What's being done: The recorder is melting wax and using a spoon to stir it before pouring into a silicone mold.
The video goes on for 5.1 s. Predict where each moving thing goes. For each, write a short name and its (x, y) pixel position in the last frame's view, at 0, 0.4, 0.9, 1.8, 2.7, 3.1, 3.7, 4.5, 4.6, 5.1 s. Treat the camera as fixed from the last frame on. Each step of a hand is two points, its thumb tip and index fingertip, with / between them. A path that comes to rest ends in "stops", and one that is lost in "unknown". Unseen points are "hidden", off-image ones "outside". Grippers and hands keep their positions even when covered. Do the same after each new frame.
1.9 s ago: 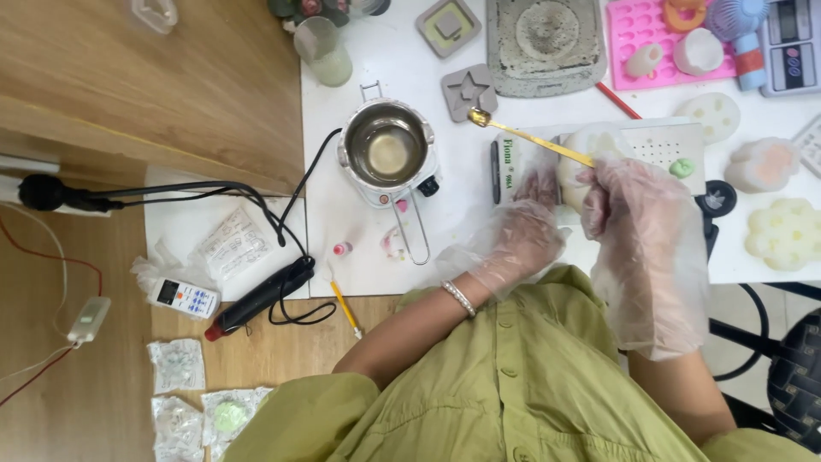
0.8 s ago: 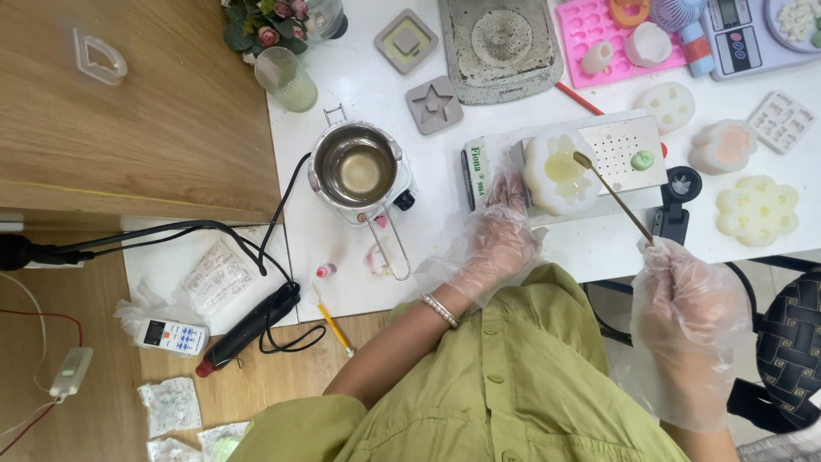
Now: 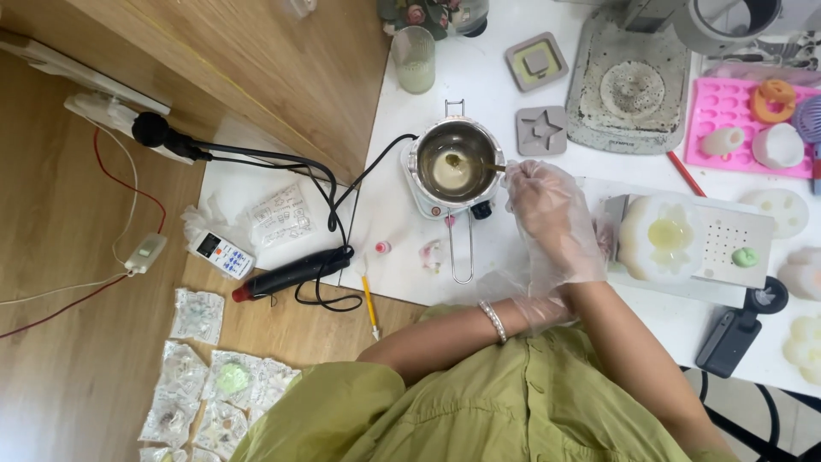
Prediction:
long-handled gold spoon: (481, 164) (481, 165) (653, 193) (711, 271) (717, 279) (715, 265) (509, 146) (459, 161) (472, 166) (657, 238)
left hand: (583, 315)/(589, 294) (586, 300)/(590, 284) (614, 280)/(609, 216) (662, 281)/(620, 187) (664, 291)/(612, 189) (657, 291)/(600, 189) (613, 299)/(595, 236) (573, 285)/(567, 263) (576, 286)/(569, 263) (600, 320)/(580, 216)
right hand: (513, 168)/(507, 182) (526, 170)/(519, 190) (707, 235)/(688, 249) (741, 329)/(726, 322) (753, 335)/(737, 325) (741, 328)/(721, 322) (567, 167)/(547, 182) (508, 168)/(498, 186) (522, 174)/(509, 194) (697, 288)/(674, 295)

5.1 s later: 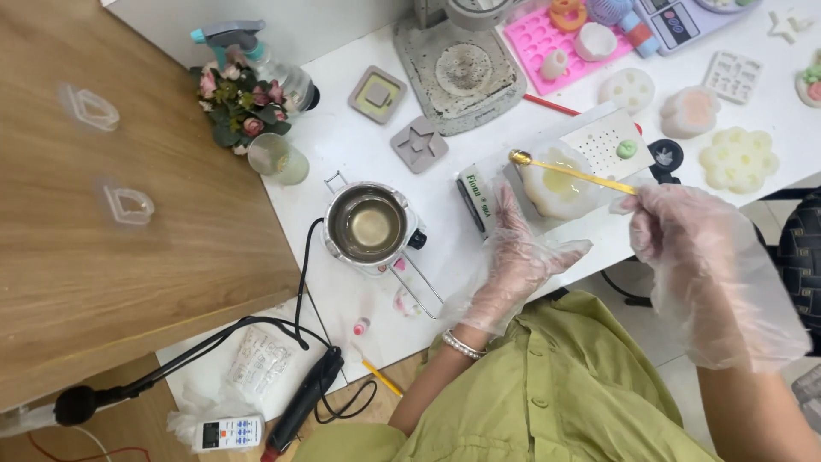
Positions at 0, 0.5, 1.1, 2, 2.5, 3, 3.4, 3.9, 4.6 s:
long-handled gold spoon: (576, 173) (619, 186) (620, 182) (403, 222) (391, 230) (502, 180) (633, 176) (634, 195) (635, 193)
left hand: (584, 257)/(505, 186) (599, 241)/(511, 175) (594, 234)/(503, 178) (567, 254)/(548, 215) (560, 255)/(553, 241) (567, 249)/(511, 197) (567, 252)/(508, 197) (561, 252)/(503, 198) (556, 210)/(521, 157)
right hand: (635, 193)/(623, 211) (678, 210)/(658, 227) (673, 231)/(660, 223) (429, 209)/(436, 231) (425, 203)/(429, 223) (563, 178)/(553, 196) (701, 197)/(687, 215) (693, 236)/(676, 232) (687, 232)/(667, 233)

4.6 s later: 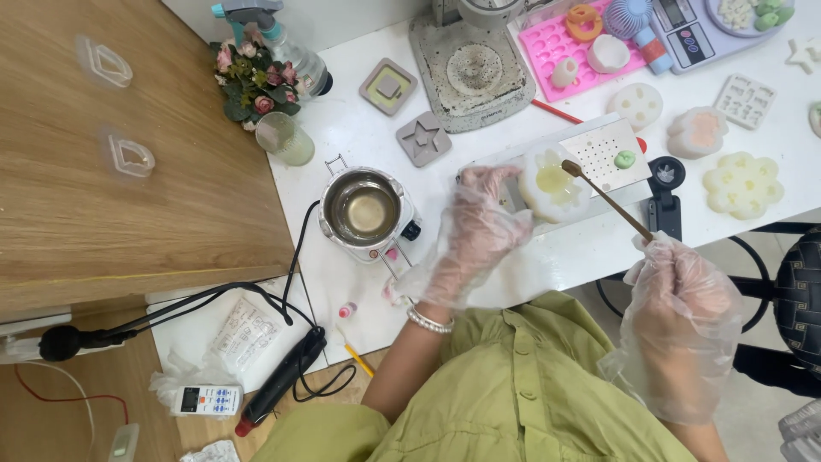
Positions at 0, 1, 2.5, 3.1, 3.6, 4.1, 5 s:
long-handled gold spoon: (609, 201) (404, 208) (615, 199) (602, 208) (502, 193) (382, 213) (571, 178)
left hand: (536, 213)/(508, 158) (556, 295)/(551, 264) (558, 264)/(538, 213) (561, 272)/(542, 222) (568, 268)/(564, 227) (571, 267)/(567, 224) (554, 280)/(540, 214)
right hand: (654, 244)/(637, 244) (439, 196)/(436, 214) (677, 229)/(664, 238) (635, 245)/(626, 243) (586, 190)/(567, 205) (409, 190)/(421, 208) (632, 187)/(620, 201)

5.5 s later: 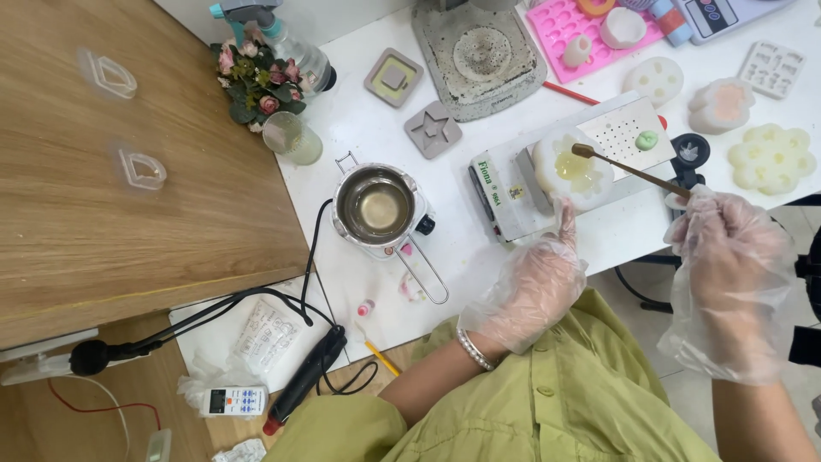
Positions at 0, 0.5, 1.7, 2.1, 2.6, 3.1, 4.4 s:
long-handled gold spoon: (634, 172) (629, 172) (391, 200) (394, 210) (467, 173) (638, 171) (596, 168)
left hand: (580, 270)/(556, 200) (573, 270)/(555, 202) (581, 249)/(562, 202) (575, 249)/(565, 215) (579, 253)/(573, 235) (554, 249)/(559, 195) (553, 250)/(556, 195)
right hand: (698, 197)/(676, 208) (689, 205)/(672, 207) (426, 176)/(431, 194) (426, 183)/(433, 206) (530, 161)/(521, 179) (705, 186)/(691, 200) (687, 194)/(663, 198)

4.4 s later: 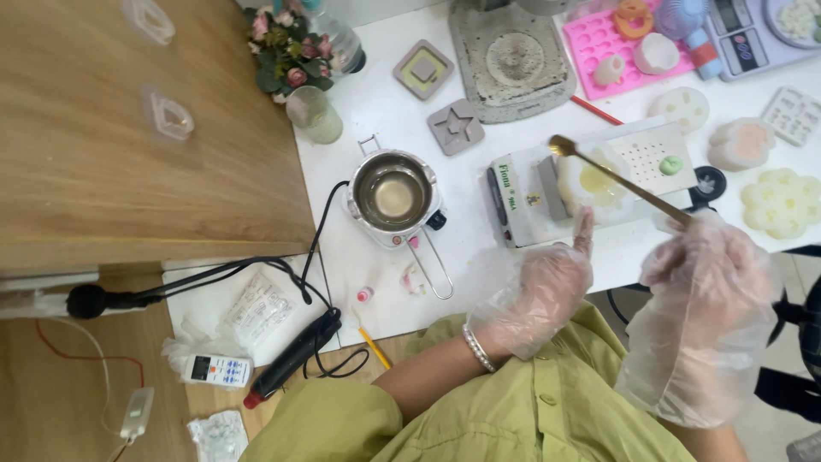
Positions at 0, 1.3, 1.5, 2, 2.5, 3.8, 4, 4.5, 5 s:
long-handled gold spoon: (623, 182) (494, 154) (615, 156) (664, 193) (648, 201) (428, 176) (467, 165) (651, 177) (656, 184)
left hand: (559, 261)/(571, 207) (576, 269)/(575, 256) (561, 265)/(576, 213) (561, 263)/(569, 208) (559, 266)/(571, 209) (574, 264)/(587, 256) (560, 264)/(556, 254) (548, 259)/(572, 211) (551, 261)/(569, 209)
right hand: (712, 220)/(687, 221) (559, 154)/(547, 173) (678, 172)/(662, 186) (726, 229)/(704, 237) (691, 245)/(684, 236) (477, 154)/(471, 177) (527, 152)/(518, 175) (719, 193)/(705, 209) (712, 235)/(691, 236)

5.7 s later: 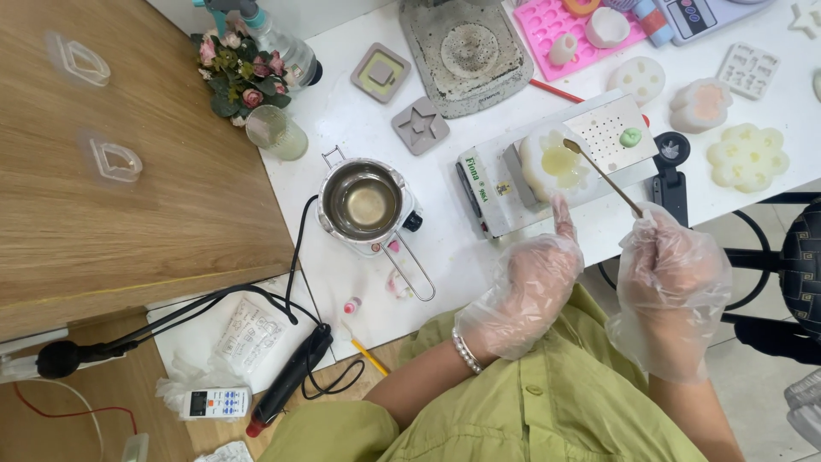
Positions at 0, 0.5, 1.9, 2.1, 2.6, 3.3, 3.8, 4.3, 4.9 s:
long-handled gold spoon: (605, 178) (461, 189) (593, 147) (621, 156) (621, 148) (588, 162) (577, 159) (376, 199) (375, 207)
left hand: (546, 250)/(552, 198) (558, 249)/(545, 211) (549, 252)/(554, 197) (542, 253)/(549, 196) (539, 251)/(544, 197) (538, 254)/(545, 199) (537, 250)/(539, 199) (497, 236)/(538, 225) (515, 237)/(526, 229)
right hand: (646, 218)/(632, 231) (533, 182)/(526, 188) (651, 158)/(642, 171) (690, 166)/(677, 181) (688, 170)/(666, 181) (638, 188)/(633, 187) (626, 198)/(610, 202) (406, 171)/(410, 194) (411, 174)/(412, 195)

